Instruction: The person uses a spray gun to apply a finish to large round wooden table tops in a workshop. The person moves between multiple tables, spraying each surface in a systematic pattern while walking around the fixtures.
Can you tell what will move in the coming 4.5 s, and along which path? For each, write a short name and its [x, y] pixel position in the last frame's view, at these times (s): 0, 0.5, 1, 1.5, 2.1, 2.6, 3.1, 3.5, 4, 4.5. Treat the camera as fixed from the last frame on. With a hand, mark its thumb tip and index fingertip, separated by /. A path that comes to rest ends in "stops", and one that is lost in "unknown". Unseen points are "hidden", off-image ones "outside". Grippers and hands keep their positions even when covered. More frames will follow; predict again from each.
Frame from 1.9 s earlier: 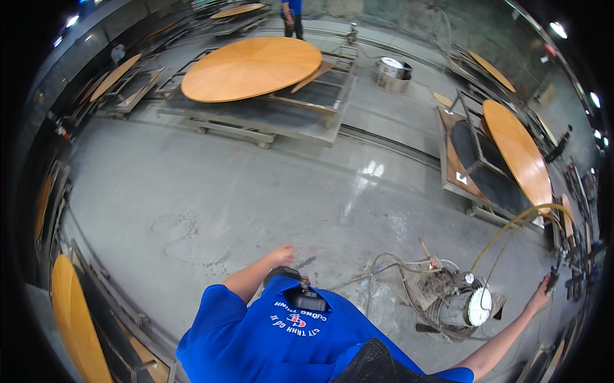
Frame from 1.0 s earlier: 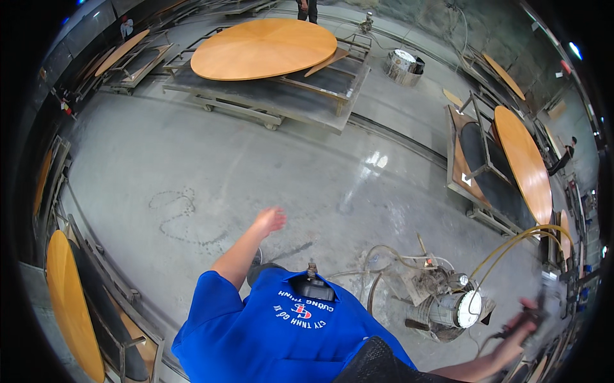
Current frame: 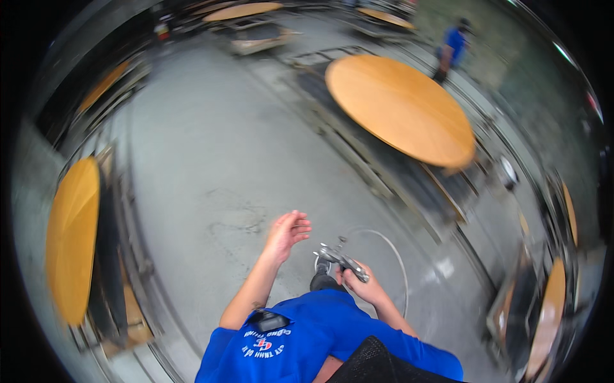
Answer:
metal spray gun: [342, 261] [316, 178] [292, 110] [300, 100] [295, 78] [301, 65] [316, 67] [308, 95] [303, 124] [351, 161]
long spray hose: [402, 268] [354, 164] [344, 129] [334, 125] [316, 104] [298, 93] [296, 104] [248, 116] [239, 138] [259, 154]
left hand: [295, 212]/[304, 217] [254, 170]/[259, 173] [208, 135]/[212, 137] [203, 172]/[206, 177] [215, 140]/[214, 144] [228, 95]/[228, 98] [203, 106]/[201, 110] [217, 94]/[215, 98] [258, 99]/[255, 101] [279, 115]/[276, 116]
right hand: [344, 271]/[340, 274] [322, 176]/[317, 193] [289, 112]/[291, 124] [297, 97]/[295, 109] [292, 76]/[289, 86] [297, 62]/[297, 70] [312, 64]/[313, 72] [306, 91]/[303, 99] [300, 116]/[301, 128] [349, 157]/[338, 162]

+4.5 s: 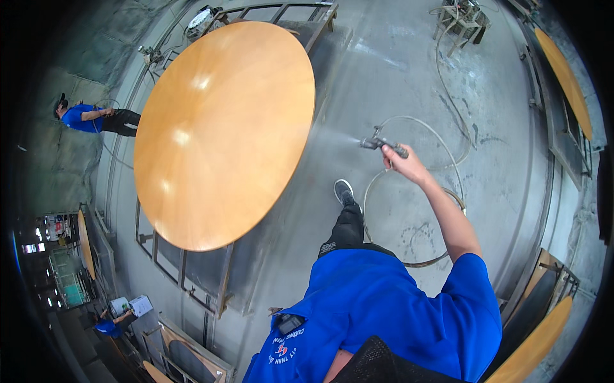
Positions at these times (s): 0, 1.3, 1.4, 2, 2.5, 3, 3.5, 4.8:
metal spray gun: [382, 144] [362, 24] [367, 29] [373, 70] outside hidden hidden [147, 213]
long spray hose: [422, 263] [426, 66] [433, 67] [431, 49] [480, 119] [500, 162] [450, 177] [272, 244]
left hand: [302, 291]/[304, 293] [325, 202]/[327, 206] [317, 179]/[317, 183] [342, 101]/[346, 103] [387, 151]/[392, 147] [437, 174]/[443, 148] [411, 172]/[406, 172] [310, 306]/[320, 303]
right hand: [382, 148]/[387, 162] [360, 22]/[368, 31] [370, 30]/[379, 38] [378, 64]/[385, 83] outside/[424, 3] unknown

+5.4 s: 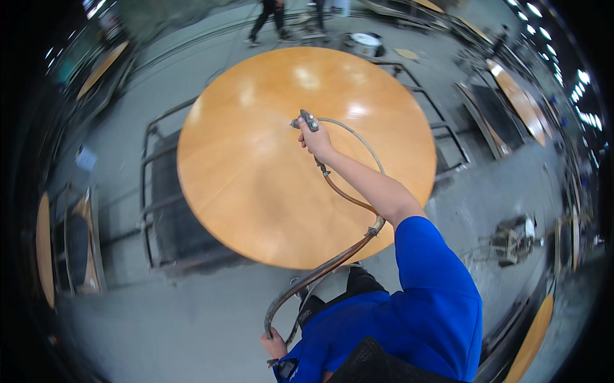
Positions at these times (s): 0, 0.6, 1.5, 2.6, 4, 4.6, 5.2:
metal spray gun: [306, 121] [445, 111] [283, 144] [449, 135] [385, 185] [434, 199] [324, 264]
long spray hose: [321, 269] [402, 248] [342, 298] [394, 268] [383, 304] [404, 314] [367, 349]
left hand: [269, 329]/[274, 337] [318, 318]/[315, 325] [302, 349]/[307, 353] [309, 313]/[307, 318] [301, 319]/[301, 324] [322, 321]/[321, 320] [296, 353]/[299, 354]
right hand: [301, 120]/[305, 116] [440, 107]/[443, 105] [274, 146]/[276, 151] [445, 133]/[449, 128] [380, 188]/[378, 176] [435, 199]/[430, 199] [325, 271]/[320, 251]

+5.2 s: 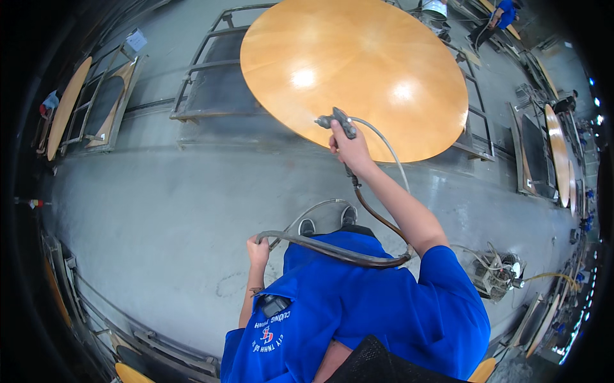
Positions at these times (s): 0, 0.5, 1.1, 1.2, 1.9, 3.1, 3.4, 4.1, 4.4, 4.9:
metal spray gun: [338, 122] [487, 159] [386, 154] [374, 154] [481, 178] [379, 289] [371, 297] [345, 337] [335, 327] [324, 319]
long spray hose: [336, 252] [390, 241] [365, 260] [361, 259] [383, 259] [327, 253] [323, 263] [299, 293] [278, 292] [268, 276]
left hand: [264, 237]/[266, 241] [299, 220]/[299, 222] [293, 229]/[295, 232] [291, 229]/[293, 233] [299, 226]/[300, 226] [280, 226]/[280, 224] [282, 221]/[282, 218] [277, 240]/[276, 238] [248, 239]/[246, 237] [231, 256]/[232, 251]
right hand: [336, 121]/[338, 114] [482, 152]/[489, 151] [383, 154]/[379, 160] [373, 156]/[370, 156] [475, 175]/[481, 172] [380, 282]/[375, 284] [372, 294]/[366, 294] [346, 333]/[338, 331] [337, 322]/[328, 319] [325, 311]/[316, 310]

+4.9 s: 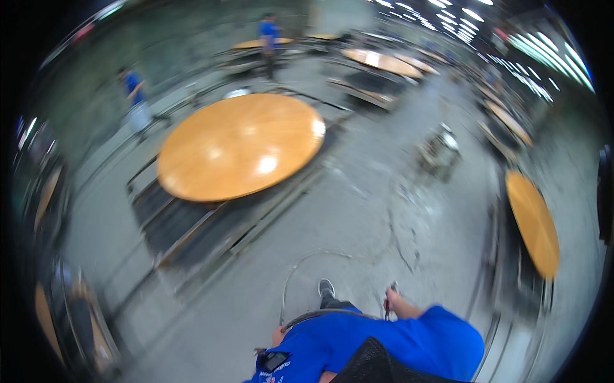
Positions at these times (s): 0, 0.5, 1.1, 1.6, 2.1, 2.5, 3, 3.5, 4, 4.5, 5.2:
metal spray gun: [393, 289] [390, 271] hidden hidden [361, 271] hidden hidden hidden hidden [348, 368] [333, 363]
long spray hose: [326, 312] [305, 306] [300, 309] [292, 314] [296, 323] [301, 346] [317, 367] outside outside outside outside
left hand: [288, 328]/[285, 326] [291, 324]/[287, 320] [285, 333]/[283, 329] [281, 336]/[279, 332] [281, 351]/[279, 350] [276, 365]/[274, 364] outside outside outside outside outside
right hand: [385, 285]/[381, 293] [383, 267]/[383, 277] [368, 247]/[369, 258] [358, 242]/[361, 254] [350, 266]/[354, 277] [351, 286]/[355, 298] [376, 310]/[380, 322] [361, 339]/[364, 350] [352, 355]/[354, 366] [343, 363]/[345, 374] [324, 360]/[323, 367]

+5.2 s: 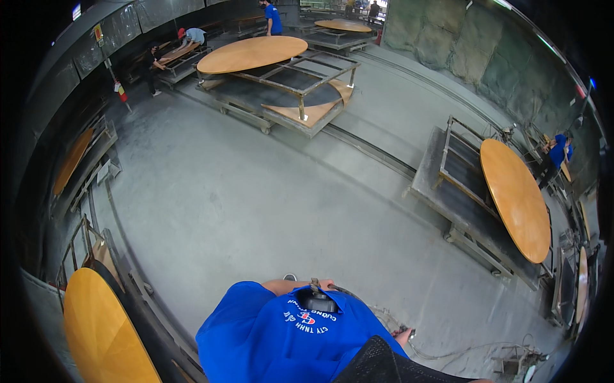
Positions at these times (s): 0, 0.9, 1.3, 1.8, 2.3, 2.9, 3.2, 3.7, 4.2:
metal spray gun: [411, 335] [412, 337] [412, 338] outside outside outside [440, 378] [456, 370] outside
long spray hose: [348, 294] [343, 325] [340, 339] [328, 350] outside outside outside outside outside
left hand: [336, 294]/[334, 289] [333, 299]/[332, 293] [334, 290]/[335, 288] [374, 321]/[376, 318] outside outside outside/[421, 378] outside/[438, 378] outside
right hand: [414, 326]/[401, 328] [409, 326]/[399, 330] [411, 331]/[401, 333] outside/[376, 377] outside outside outside [446, 378]/[442, 373] outside

